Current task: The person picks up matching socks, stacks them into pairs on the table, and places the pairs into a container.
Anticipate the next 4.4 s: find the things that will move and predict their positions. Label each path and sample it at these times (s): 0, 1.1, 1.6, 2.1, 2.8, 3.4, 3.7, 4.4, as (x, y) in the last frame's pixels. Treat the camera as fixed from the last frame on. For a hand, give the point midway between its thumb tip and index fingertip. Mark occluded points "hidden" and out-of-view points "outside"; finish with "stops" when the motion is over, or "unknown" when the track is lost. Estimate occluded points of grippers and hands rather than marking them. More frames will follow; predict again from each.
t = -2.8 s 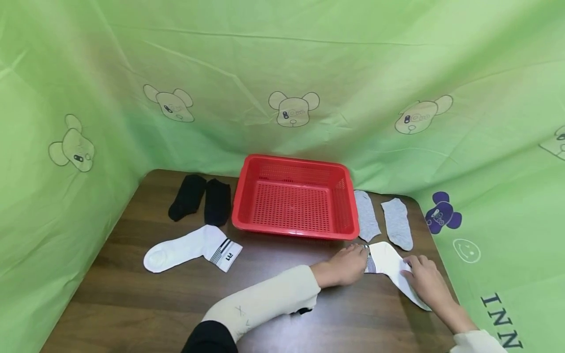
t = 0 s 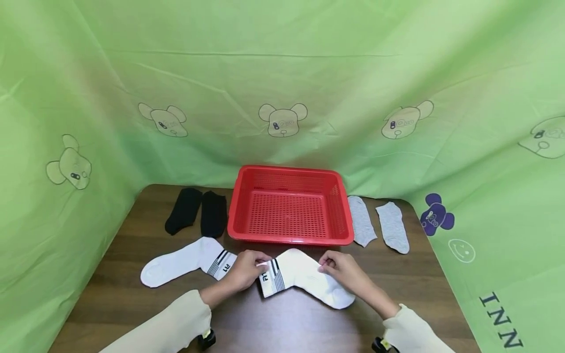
white sock with black stripes: (305, 272) (294, 268) (294, 268) (295, 268) (292, 265) (298, 269) (299, 277) (298, 275)
left hand: (275, 266) (270, 266) (271, 290) (270, 288) (268, 281) (268, 257) stops
right hand: (326, 270) (313, 271) (323, 300) (328, 293) (331, 281) (342, 266) (344, 264) (338, 260)

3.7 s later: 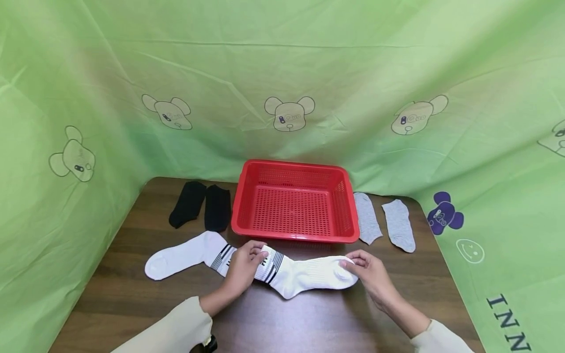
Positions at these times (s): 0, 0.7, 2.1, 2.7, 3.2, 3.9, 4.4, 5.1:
white sock with black stripes: (303, 276) (302, 274) (301, 264) stops
white sock with black stripes: (194, 251) (194, 251) (194, 251) (194, 250) (194, 251) (209, 260) (255, 272) (294, 291)
left hand: (272, 251) (274, 251) (196, 245) (161, 260) (156, 266) (176, 266) (221, 273) (263, 289)
right hand: (349, 262) (342, 258) (269, 279) (231, 258) (229, 257) (244, 268) (296, 285) (338, 308)

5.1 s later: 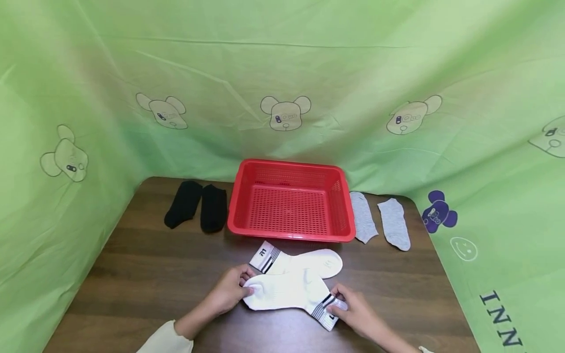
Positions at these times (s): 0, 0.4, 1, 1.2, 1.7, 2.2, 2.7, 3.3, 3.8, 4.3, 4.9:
white sock with black stripes: (291, 290) (293, 291) (293, 291) (293, 292) (292, 291) (298, 270) (298, 293) (298, 302) (299, 302) (300, 304) (301, 309)
left hand: (260, 289) (259, 293) (269, 314) (269, 312) (265, 309) (261, 282) (262, 275) (264, 283) (263, 282) (305, 287) (318, 291)
right hand: (335, 307) (334, 302) (324, 322) (327, 319) (331, 306) (342, 287) (346, 275) (345, 291) (344, 291) (339, 286) (314, 281)

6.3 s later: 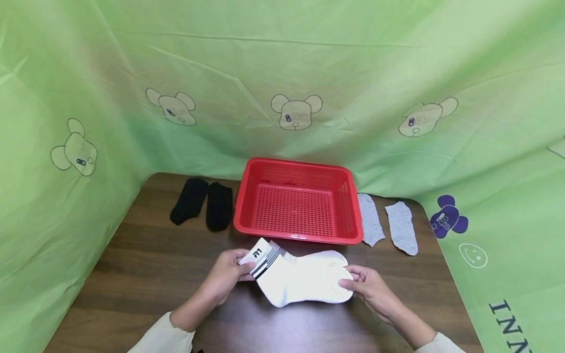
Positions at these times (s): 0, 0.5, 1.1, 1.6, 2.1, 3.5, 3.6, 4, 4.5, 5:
white sock with black stripes: (307, 259) (307, 259) (307, 259) (307, 259) (307, 259) (306, 276) (306, 273) (306, 262) (303, 229) (299, 211)
white sock with black stripes: (298, 282) (302, 275) (305, 271) (304, 271) (304, 270) (305, 275) (305, 272) (304, 257) (300, 224) (298, 207)
left hand: (260, 262) (264, 263) (269, 259) (269, 258) (268, 258) (271, 258) (270, 253) (265, 233) (259, 203) (263, 189)
right hand: (343, 282) (348, 265) (351, 258) (349, 260) (350, 260) (349, 263) (350, 260) (351, 248) (348, 213) (343, 196)

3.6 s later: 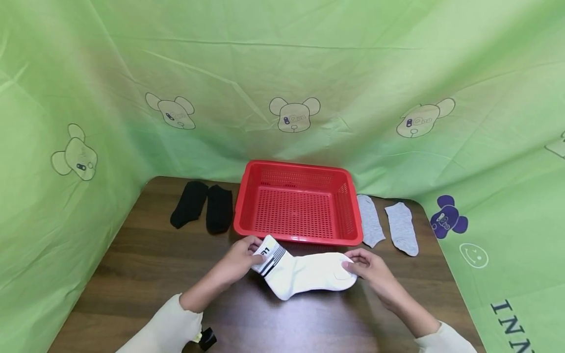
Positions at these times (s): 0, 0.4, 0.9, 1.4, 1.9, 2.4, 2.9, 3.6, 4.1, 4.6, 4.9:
white sock with black stripes: (305, 275) (305, 262) (301, 230) (298, 212) (296, 215) (296, 221) stops
white sock with black stripes: (305, 274) (304, 259) (300, 226) (298, 209) (295, 212) (296, 218) stops
left hand: (270, 255) (264, 235) (258, 205) (262, 191) (265, 196) (272, 210) (273, 216) (257, 231) stops
right hand: (350, 261) (351, 250) (347, 214) (342, 198) (334, 202) (331, 205) (332, 207) (379, 241) (377, 245) (378, 248) (373, 254)

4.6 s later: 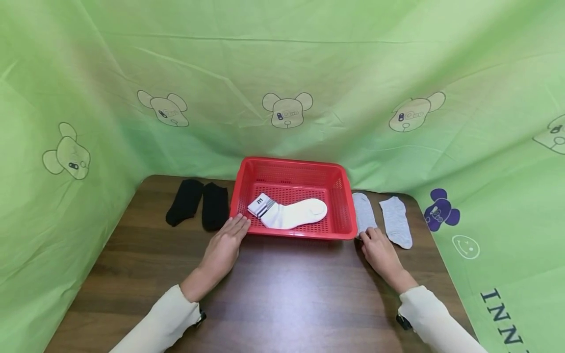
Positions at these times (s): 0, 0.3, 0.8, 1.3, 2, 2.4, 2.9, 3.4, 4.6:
gray ankle sock: (365, 216) (364, 221) (356, 244) (346, 260) (323, 265) (316, 263) (312, 263) (303, 264) (290, 266)
left hand: (250, 231) (250, 231) (250, 231) (250, 231) (252, 231) (272, 254) (298, 261) (280, 257) (279, 276)
right hand: (372, 242) (367, 248) (351, 264) (329, 272) (293, 267) (311, 268) (347, 262) (332, 265) (321, 276)

